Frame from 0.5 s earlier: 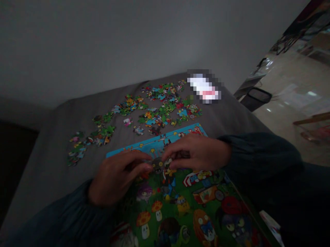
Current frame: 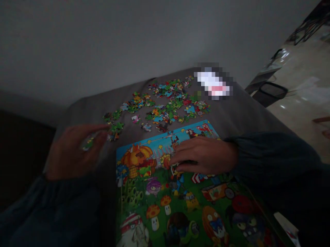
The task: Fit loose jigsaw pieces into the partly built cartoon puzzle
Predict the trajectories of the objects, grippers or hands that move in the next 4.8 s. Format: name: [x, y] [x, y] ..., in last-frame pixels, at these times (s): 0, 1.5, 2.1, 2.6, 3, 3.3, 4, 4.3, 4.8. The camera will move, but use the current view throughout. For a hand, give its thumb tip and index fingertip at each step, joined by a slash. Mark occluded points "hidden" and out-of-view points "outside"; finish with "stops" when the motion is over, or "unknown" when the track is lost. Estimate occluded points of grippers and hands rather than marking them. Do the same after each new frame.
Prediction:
orange sunflower-face jigsaw piece: [166, 161] [166, 161] [167, 161] [168, 166] [168, 168] [167, 167] [170, 168] [171, 173] [166, 162]
yellow-petal jigsaw piece: [175, 169] [183, 174] stops
green jigsaw piece with yellow petals: hidden [114, 141] [159, 167] [154, 159] [159, 160] [158, 162] [157, 159] [161, 163] [154, 157]
left hand: [106, 133]/[107, 126] [108, 147]/[110, 137] [151, 172]/[162, 171] [156, 164]/[156, 159] [161, 169]/[162, 158] [163, 172]/[163, 154] [163, 164]/[158, 157] [167, 170]/[169, 155] [163, 165]/[159, 147]
right hand: [177, 170]/[170, 169] [175, 170]/[167, 160] [171, 166]/[165, 155] [171, 164]/[155, 164] [171, 165]/[154, 154] [170, 164]/[157, 154] [170, 168]/[159, 154] [172, 175]/[155, 158] [167, 168]/[161, 149]

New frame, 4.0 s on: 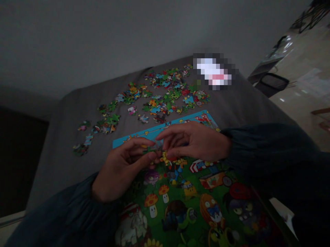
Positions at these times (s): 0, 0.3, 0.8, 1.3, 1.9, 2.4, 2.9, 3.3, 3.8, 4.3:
orange sunflower-face jigsaw piece: [166, 158] [167, 163] [162, 152] [161, 151] [191, 167] [182, 168] [181, 165] [181, 165] [178, 166] [178, 166]
yellow-petal jigsaw piece: [181, 163] [181, 163] [181, 163] [181, 163] [181, 163] [176, 174] stops
green jigsaw piece with yellow petals: [153, 149] [157, 153] [150, 148] [152, 146] [150, 149] [155, 156] [155, 157] [154, 158] [159, 153] [168, 154]
left hand: [159, 154]/[154, 147] [164, 160]/[166, 146] [159, 155]/[155, 138] [159, 150]/[156, 143] [156, 154]/[157, 152] [159, 160]/[162, 162] [158, 161]/[163, 162] [159, 160]/[164, 162] [154, 151]/[158, 143] [158, 160]/[162, 154]
right hand: [167, 158]/[154, 145] [169, 165]/[150, 147] [164, 157]/[157, 139] [161, 153]/[161, 148] [192, 168]/[191, 166] [186, 176]/[188, 169] [186, 178]/[172, 162] [184, 176]/[174, 165] [170, 158]/[165, 150] [180, 152]/[160, 151]

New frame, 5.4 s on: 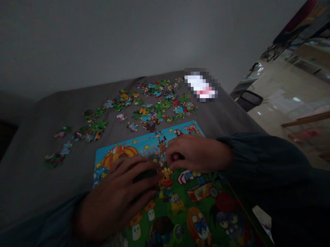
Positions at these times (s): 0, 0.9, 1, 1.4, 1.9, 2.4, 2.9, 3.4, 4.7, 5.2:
green jigsaw piece with yellow petals: [164, 172] [166, 184] stops
left hand: [151, 189]/[164, 181] [150, 183]/[162, 168] [150, 182]/[161, 168] [150, 192]/[160, 171] [144, 189]/[156, 169] [136, 180]/[143, 156] [136, 174]/[141, 156] [106, 122]/[114, 111] [120, 112]/[125, 105] [123, 103]/[127, 98]
right hand: [171, 168]/[172, 167] [177, 172]/[172, 165] [176, 171]/[171, 164] [188, 187]/[185, 179] [181, 182]/[180, 174] [179, 188]/[176, 174] [163, 151]/[165, 152] [165, 132]/[163, 134] [165, 131]/[160, 130] [163, 129]/[159, 131]

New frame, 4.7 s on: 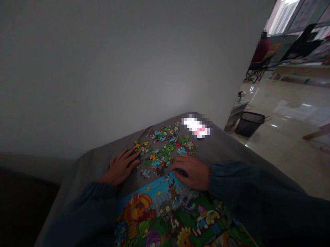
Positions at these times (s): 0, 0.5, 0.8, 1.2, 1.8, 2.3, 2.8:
green and orange jigsaw piece: [137, 145] [137, 146] [131, 142] [141, 188] [145, 228] stops
left hand: [137, 160]/[140, 151] [139, 151]/[142, 146] [129, 147]/[132, 143] [139, 189]/[138, 188] [133, 231]/[139, 228] [137, 237]/[144, 211] [139, 232]/[145, 207]
right hand: [175, 173]/[171, 173] [173, 172]/[170, 175] [174, 172]/[170, 175] [175, 182]/[170, 183] outside outside outside

